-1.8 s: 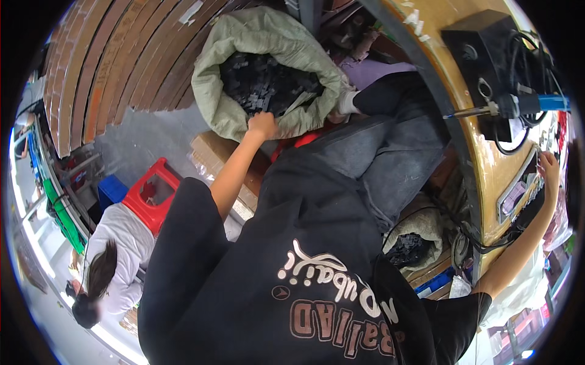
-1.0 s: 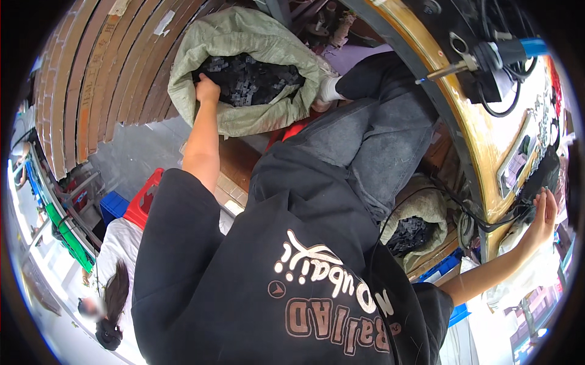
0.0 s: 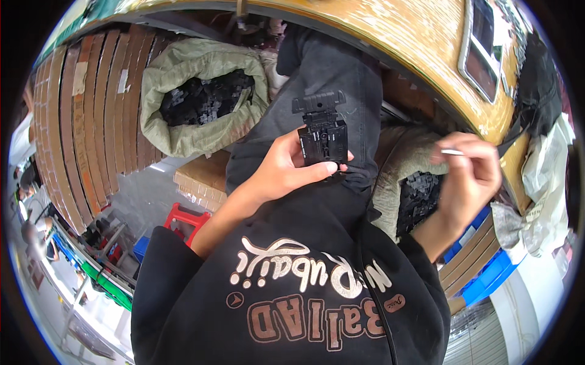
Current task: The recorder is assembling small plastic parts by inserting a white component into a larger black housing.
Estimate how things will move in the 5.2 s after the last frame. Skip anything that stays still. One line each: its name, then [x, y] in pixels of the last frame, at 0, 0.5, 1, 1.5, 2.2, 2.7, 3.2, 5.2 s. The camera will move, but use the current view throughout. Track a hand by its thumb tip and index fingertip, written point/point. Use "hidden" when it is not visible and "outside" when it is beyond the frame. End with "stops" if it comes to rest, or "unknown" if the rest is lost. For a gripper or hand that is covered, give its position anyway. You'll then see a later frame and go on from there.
black plastic housing: [323, 133] [303, 151] [288, 175] [279, 197] [277, 188] [281, 145] [260, 98] [257, 88]
small white component: [452, 151] [389, 162] [363, 163] [358, 172] [362, 177] [288, 87] hidden hidden
left hand: [332, 167]/[339, 139] [330, 171]/[336, 134] [330, 194]/[304, 159] [322, 204]/[294, 190] [322, 183]/[313, 143] [291, 129]/[287, 102] [266, 72]/[251, 53] [271, 60]/[254, 44]
right hand: [449, 151]/[456, 149] [388, 171]/[400, 160] [365, 170]/[374, 156] [360, 179]/[371, 165] [359, 179]/[383, 170] [314, 133]/[331, 104] [287, 138]/[292, 118] unknown

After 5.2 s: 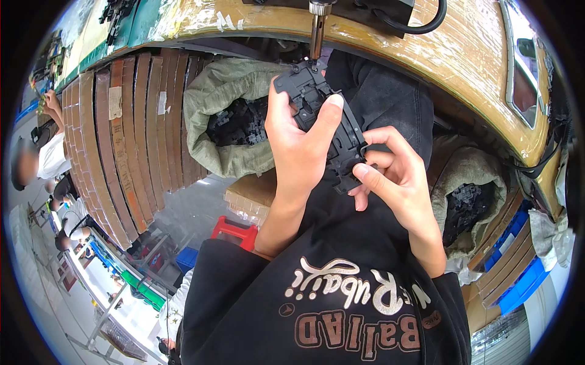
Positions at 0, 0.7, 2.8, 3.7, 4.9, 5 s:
left hand: [336, 99]/[316, 80] [333, 98]/[313, 79] [278, 139]/[276, 136] [246, 132]/[243, 122] [213, 126]/[211, 133] [214, 126]/[212, 132]

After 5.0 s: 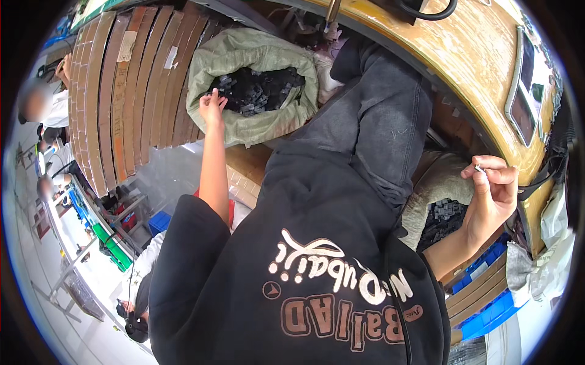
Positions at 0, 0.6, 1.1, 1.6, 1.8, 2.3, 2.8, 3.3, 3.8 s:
black plastic housing: hidden [266, 88] [338, 144] [339, 159] [339, 160] [342, 162] [342, 163] [330, 186] [324, 164]
small white component: [480, 170] [392, 155] [401, 146] [405, 151] [405, 153] [404, 154] [404, 155] [400, 168] hidden
left hand: [215, 89]/[212, 95] [250, 97]/[242, 83] [313, 150]/[294, 132] [314, 169]/[294, 154] [314, 170]/[293, 156] [317, 175]/[298, 159] [316, 174]/[294, 161] [351, 177]/[361, 162] [310, 164]/[362, 162]
right hand: [474, 171]/[487, 177] [391, 161]/[402, 156] [400, 155]/[412, 148] [403, 156]/[416, 151] [405, 157]/[418, 153] [405, 156]/[416, 156] [405, 160]/[416, 157] [400, 167]/[414, 161] [372, 152]/[379, 141]

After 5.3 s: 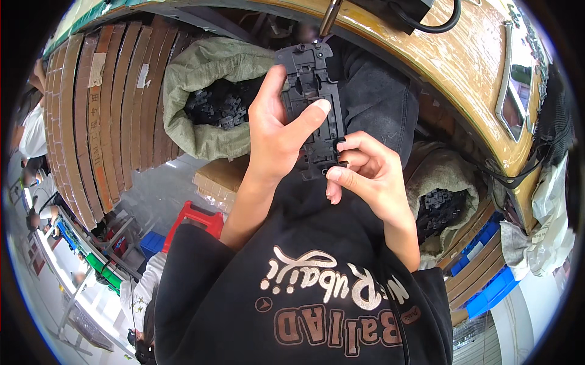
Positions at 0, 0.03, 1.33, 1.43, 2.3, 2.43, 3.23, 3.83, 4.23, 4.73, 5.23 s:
black plastic housing: [313, 109] [313, 110] [419, 178] [439, 202] hidden hidden hidden hidden hidden hidden hidden
black plastic housing: hidden hidden hidden hidden hidden hidden hidden [229, 122] [289, 133] [374, 151] [367, 171]
small white component: hidden hidden hidden hidden hidden hidden hidden hidden [543, 94] [450, 164] [412, 186]
left hand: [326, 103]/[313, 76] [326, 102]/[313, 76] [386, 162]/[382, 134] [378, 147]/[374, 128] [234, 119]/[234, 117] [230, 118]/[229, 115] [237, 96]/[232, 100] [217, 124]/[227, 123] [276, 155]/[293, 149] [360, 187]/[362, 174] [361, 212]/[358, 197]
right hand: [332, 173]/[334, 152] [331, 172]/[334, 152] [411, 209]/[415, 202] [423, 220]/[426, 215] [500, 223]/[505, 215] [511, 213]/[517, 204] [536, 142]/[538, 134] [516, 42]/[519, 44] [546, 105]/[545, 95] [453, 169]/[460, 162] [418, 191]/[438, 173]

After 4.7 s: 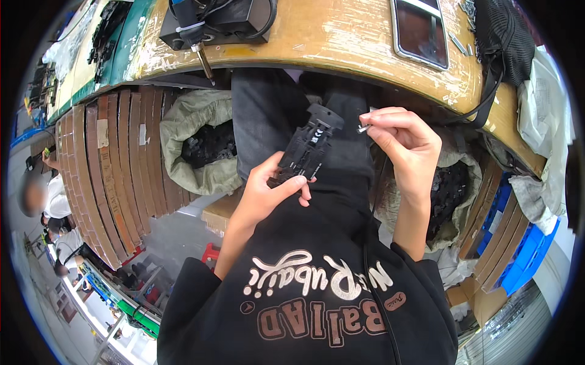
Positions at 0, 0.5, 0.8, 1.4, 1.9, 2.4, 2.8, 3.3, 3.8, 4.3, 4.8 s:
black plastic housing: [306, 146] [299, 165] [301, 171] [296, 176] [294, 174] [292, 177] [271, 177] [252, 149] [239, 135] [237, 134] [235, 131]
small white component: [365, 128] [323, 160] [324, 145] [310, 141] [310, 139] [312, 140] [293, 145] [237, 107] hidden hidden hidden
left hand: [301, 181]/[304, 170] [302, 201]/[300, 189] [296, 204]/[292, 190] [289, 200]/[287, 186] [284, 195]/[280, 183] [282, 198]/[277, 183] [261, 140]/[301, 155] [252, 129]/[247, 119] [240, 109]/[232, 102] stops
right hand: [373, 131]/[373, 120] [334, 164]/[339, 138] [339, 146]/[340, 106] [326, 141]/[318, 109] [324, 138]/[316, 112] [317, 145]/[314, 130] [297, 145]/[291, 140] [266, 138]/[268, 123] [253, 148]/[259, 144] [253, 148]/[258, 144] [250, 146]/[255, 140]

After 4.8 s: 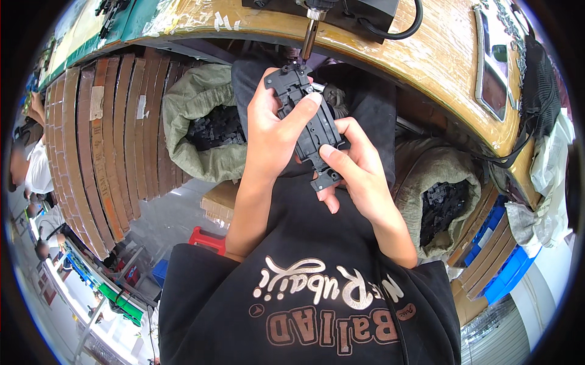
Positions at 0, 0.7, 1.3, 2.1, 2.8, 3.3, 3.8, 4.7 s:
black plastic housing: [306, 126] [305, 121] [444, 194] hidden hidden hidden hidden hidden
left hand: [316, 96]/[304, 85] [314, 93]/[301, 80] [353, 148]/[349, 135] [212, 146]/[213, 143] [231, 127]/[228, 123] [202, 117]/[202, 118] [193, 133]/[195, 137] [335, 194]/[328, 166]
right hand: [325, 148]/[325, 141] [325, 146]/[325, 138] [435, 205]/[438, 202] [526, 185]/[531, 178] [522, 49]/[518, 38] [522, 48]/[522, 45] [526, 51]/[528, 49] [424, 188]/[430, 180]

